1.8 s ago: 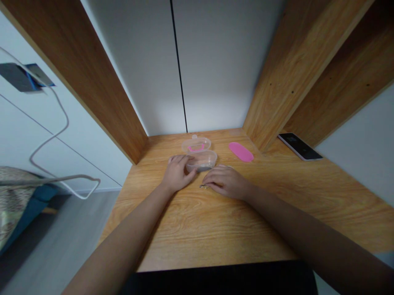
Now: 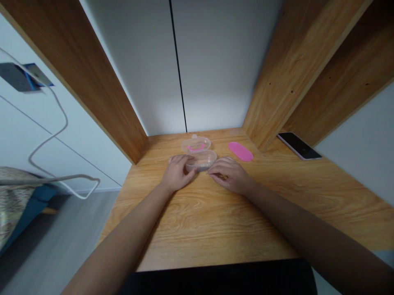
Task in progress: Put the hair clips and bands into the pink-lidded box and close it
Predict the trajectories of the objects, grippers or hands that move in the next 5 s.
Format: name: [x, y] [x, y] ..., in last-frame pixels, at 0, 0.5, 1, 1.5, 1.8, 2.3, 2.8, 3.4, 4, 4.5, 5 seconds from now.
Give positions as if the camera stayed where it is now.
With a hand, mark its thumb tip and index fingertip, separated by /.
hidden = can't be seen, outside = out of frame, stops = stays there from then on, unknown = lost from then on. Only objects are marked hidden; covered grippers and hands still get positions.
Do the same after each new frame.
pink oval lid insert: [241, 151] [241, 151] [241, 151] [241, 151] [241, 151] [241, 151] [241, 151] [241, 151] [239, 150] [234, 145] [203, 159]
gold beaded hair clip: [217, 175] [212, 179] [211, 180] [212, 180] [212, 178] [215, 162] [214, 161] [207, 165] [200, 168] [197, 166] hidden
left hand: [196, 169]/[195, 160] [196, 169]/[196, 160] [196, 169]/[195, 160] [195, 169]/[195, 160] [196, 169]/[195, 160] [197, 172]/[197, 162] [199, 175]/[200, 165] [199, 175]/[200, 165] [199, 175]/[200, 166] [198, 173]/[198, 163] [198, 173]/[192, 150]
right hand: [212, 175]/[209, 176] [210, 180]/[207, 179] [206, 182]/[202, 181] [208, 182]/[204, 180] [210, 179]/[206, 179] [218, 168]/[213, 166] [218, 166]/[214, 165] [216, 165]/[213, 157] [237, 155]/[236, 143] [235, 152]/[233, 143] [216, 169]/[206, 166]

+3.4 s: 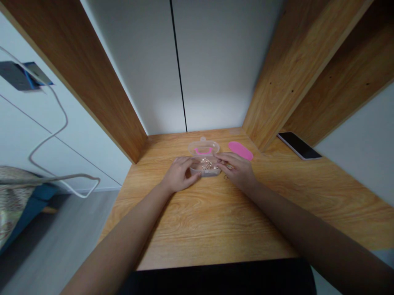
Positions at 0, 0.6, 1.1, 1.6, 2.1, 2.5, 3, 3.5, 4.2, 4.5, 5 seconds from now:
pink oval lid insert: [241, 151] [239, 150] [234, 145] [203, 159] stops
gold beaded hair clip: [207, 164] [200, 167] [198, 165] hidden hidden hidden hidden hidden hidden hidden hidden
left hand: [200, 174]/[200, 165] [200, 174]/[200, 165] [198, 172]/[198, 162] [198, 172]/[192, 149] [199, 173]/[196, 155] [199, 172]/[196, 154] stops
right hand: [216, 164]/[213, 157] [237, 154]/[236, 142] [235, 152]/[233, 142] [216, 168]/[206, 166] [215, 169]/[205, 165] [212, 169]/[207, 154] [215, 166]/[208, 155] [213, 167]/[206, 158] [213, 168]/[207, 159] [211, 173]/[204, 157] [211, 171]/[203, 159]

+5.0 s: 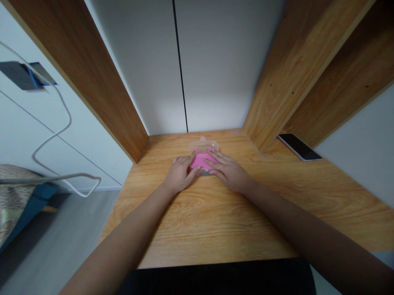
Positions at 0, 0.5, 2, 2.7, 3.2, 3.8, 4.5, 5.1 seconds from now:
left hand: [200, 168]/[198, 152] [200, 168]/[197, 152] [192, 164]/[197, 156] [195, 164]/[198, 155] [202, 172]/[199, 155] [199, 170]/[195, 154] [200, 171]/[196, 155] [201, 173]/[198, 156]
right hand: [211, 171]/[204, 159] [211, 171]/[204, 159] [220, 160]/[213, 156] [220, 159]/[213, 155] [223, 156]/[216, 151] [222, 165]/[222, 163] [223, 156]/[222, 157] [221, 159]/[217, 159]

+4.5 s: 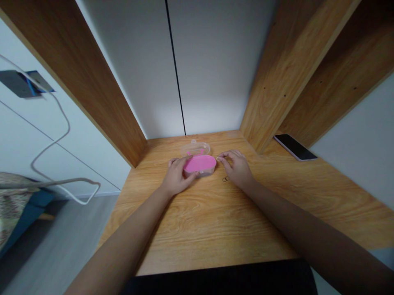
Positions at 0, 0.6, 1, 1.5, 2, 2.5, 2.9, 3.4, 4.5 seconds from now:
right hand: [220, 159]/[219, 160] [218, 162]/[214, 161] [220, 163]/[212, 161] [222, 167]/[214, 163] [221, 169]/[213, 163] [232, 161]/[224, 156] [229, 166]/[229, 165] [228, 165]/[228, 166] [224, 166]/[224, 166]

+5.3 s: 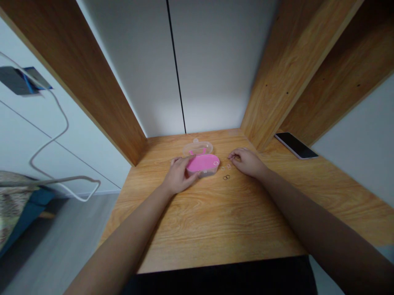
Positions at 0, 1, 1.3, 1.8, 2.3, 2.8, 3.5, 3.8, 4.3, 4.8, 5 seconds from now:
small black hair bands: [227, 177] [227, 177] [227, 177] [226, 178] [226, 178] [222, 164] [219, 160] [218, 161] [218, 161] [217, 161] [214, 160]
right hand: [233, 159]/[230, 159] [222, 166]/[223, 167] [226, 168]/[224, 167] [228, 175]/[227, 175] [227, 177]/[228, 177] [224, 164]/[224, 165] [220, 159]/[220, 160] [223, 160]/[219, 159] [224, 167]/[215, 161] [232, 160]/[225, 153] [231, 159]/[229, 157]

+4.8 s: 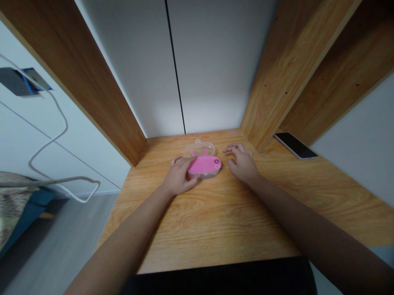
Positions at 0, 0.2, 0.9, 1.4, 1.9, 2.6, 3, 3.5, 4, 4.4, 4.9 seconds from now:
small pale hair band: [228, 168] [228, 168] [228, 167] [225, 159] [214, 161] [210, 164] [210, 168] [211, 168] [209, 167] [209, 167] [212, 170]
small pale hair band: hidden [222, 168] [222, 168] [222, 168] hidden hidden hidden hidden [222, 167] [223, 161] [217, 161]
right hand: [231, 160]/[224, 153] [231, 160]/[229, 157] [230, 166]/[229, 166] [227, 158]/[226, 158] [217, 161]/[216, 162] [219, 165]/[211, 162] [219, 168]/[211, 165] [221, 167]/[213, 162] [222, 166]/[223, 166] [225, 160]/[224, 161] [218, 161]/[215, 161]

